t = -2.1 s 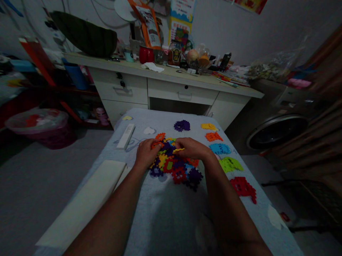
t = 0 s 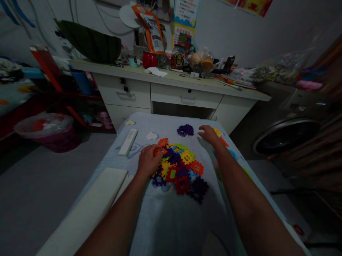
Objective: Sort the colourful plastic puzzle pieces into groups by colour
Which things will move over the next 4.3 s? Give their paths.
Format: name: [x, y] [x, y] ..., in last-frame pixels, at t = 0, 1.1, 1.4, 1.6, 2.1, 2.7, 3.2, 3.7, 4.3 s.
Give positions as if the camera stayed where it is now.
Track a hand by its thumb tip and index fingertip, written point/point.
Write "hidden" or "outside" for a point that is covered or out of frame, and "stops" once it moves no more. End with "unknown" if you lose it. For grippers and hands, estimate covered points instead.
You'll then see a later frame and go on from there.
yellow plastic puzzle piece: [187, 157] [187, 157] [186, 156] [187, 153] [192, 143] [191, 133] [209, 129] [208, 130] hidden
right hand: [200, 133]/[198, 130] [185, 152]/[184, 149] [187, 161]/[184, 152] [189, 157]/[185, 152] [194, 144]/[192, 142] [195, 135]/[193, 132] [214, 130]/[212, 125] [211, 134]/[210, 129] [185, 159]/[182, 150]

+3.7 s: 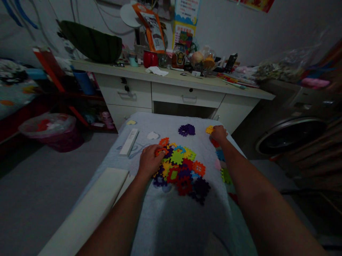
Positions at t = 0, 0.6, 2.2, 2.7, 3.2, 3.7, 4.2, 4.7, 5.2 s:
yellow plastic puzzle piece: [189, 154] [187, 153] [189, 135] [211, 126] [211, 130] hidden hidden hidden hidden
left hand: [163, 152]/[163, 149] [163, 152]/[163, 149] [163, 152]/[163, 149] [163, 152]/[163, 149] [163, 152]/[163, 149] [163, 152]/[163, 149] [160, 146]/[163, 149] [163, 148]/[163, 151] [163, 152]/[163, 150]
right hand: [213, 134]/[212, 128] [187, 159]/[184, 150] [192, 136]/[194, 134] [213, 126]/[215, 124] [213, 126]/[214, 124] [184, 147]/[182, 144] [169, 158]/[168, 149] [174, 153]/[173, 155] [173, 161]/[172, 155]

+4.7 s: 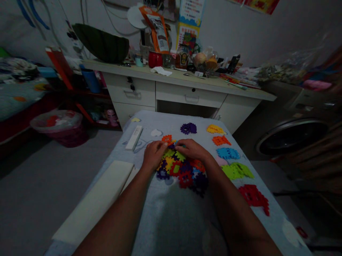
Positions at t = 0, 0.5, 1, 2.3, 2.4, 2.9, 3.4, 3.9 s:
purple plastic puzzle piece: hidden [179, 150] [175, 147] [184, 125] [184, 125] [182, 127] hidden hidden
right hand: [176, 149]/[175, 151] [175, 156]/[174, 151] [178, 149]/[176, 148] [187, 125]/[190, 123] [187, 124]/[189, 123] [185, 126]/[187, 124] [180, 148]/[179, 144] [178, 148]/[174, 143]

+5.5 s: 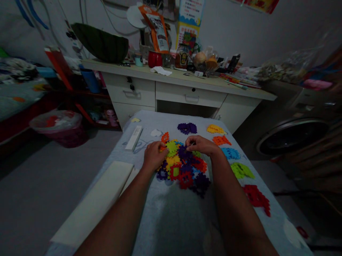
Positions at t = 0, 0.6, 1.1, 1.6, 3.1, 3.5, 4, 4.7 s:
purple plastic puzzle piece: [184, 151] [190, 130] hidden hidden hidden hidden hidden hidden
purple plastic puzzle piece: hidden hidden hidden [186, 153] [192, 132] [191, 130] hidden hidden
right hand: [187, 150]/[189, 147] [191, 126]/[196, 127] unknown

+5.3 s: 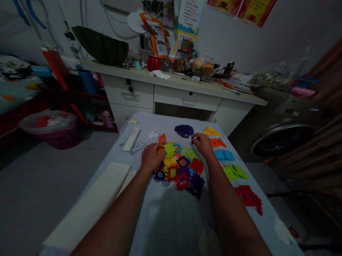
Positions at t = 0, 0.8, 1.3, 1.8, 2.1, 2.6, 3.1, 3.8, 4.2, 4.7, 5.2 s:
purple plastic puzzle piece: [192, 139] [192, 131] [192, 132] hidden hidden hidden hidden hidden hidden hidden hidden
purple plastic puzzle piece: hidden [183, 162] [183, 162] [183, 162] [183, 160] [184, 147] [186, 136] [186, 132] hidden hidden hidden
orange plastic puzzle piece: [162, 139] [162, 139] [162, 139] [162, 139] [162, 139] [162, 139] [162, 139] [162, 139] [162, 139] [165, 141] [172, 137]
right hand: [195, 140]/[191, 138] [191, 140]/[192, 132] [191, 142]/[190, 135] [186, 153]/[186, 153] [185, 160]/[185, 158] [188, 145]/[187, 144] [191, 138]/[189, 134] [188, 134]/[188, 128] [189, 138]/[187, 132] [173, 145]/[168, 139] [177, 139]/[174, 134]

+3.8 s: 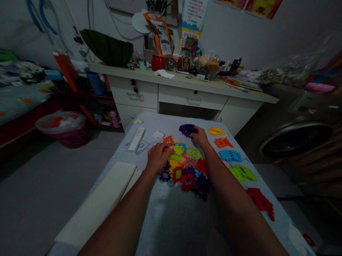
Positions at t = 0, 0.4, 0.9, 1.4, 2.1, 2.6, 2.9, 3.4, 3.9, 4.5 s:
orange plastic puzzle piece: [168, 141] [168, 141] [170, 141] [177, 137] [214, 132] [218, 137] [218, 139] stops
right hand: [193, 134]/[193, 128] [194, 138]/[192, 132] [178, 145]/[173, 139] [182, 139]/[178, 134] [217, 136]/[214, 132] [222, 138]/[219, 136] [223, 140]/[221, 137] [220, 137]/[218, 135] [196, 153]/[195, 151] [198, 153]/[196, 150]

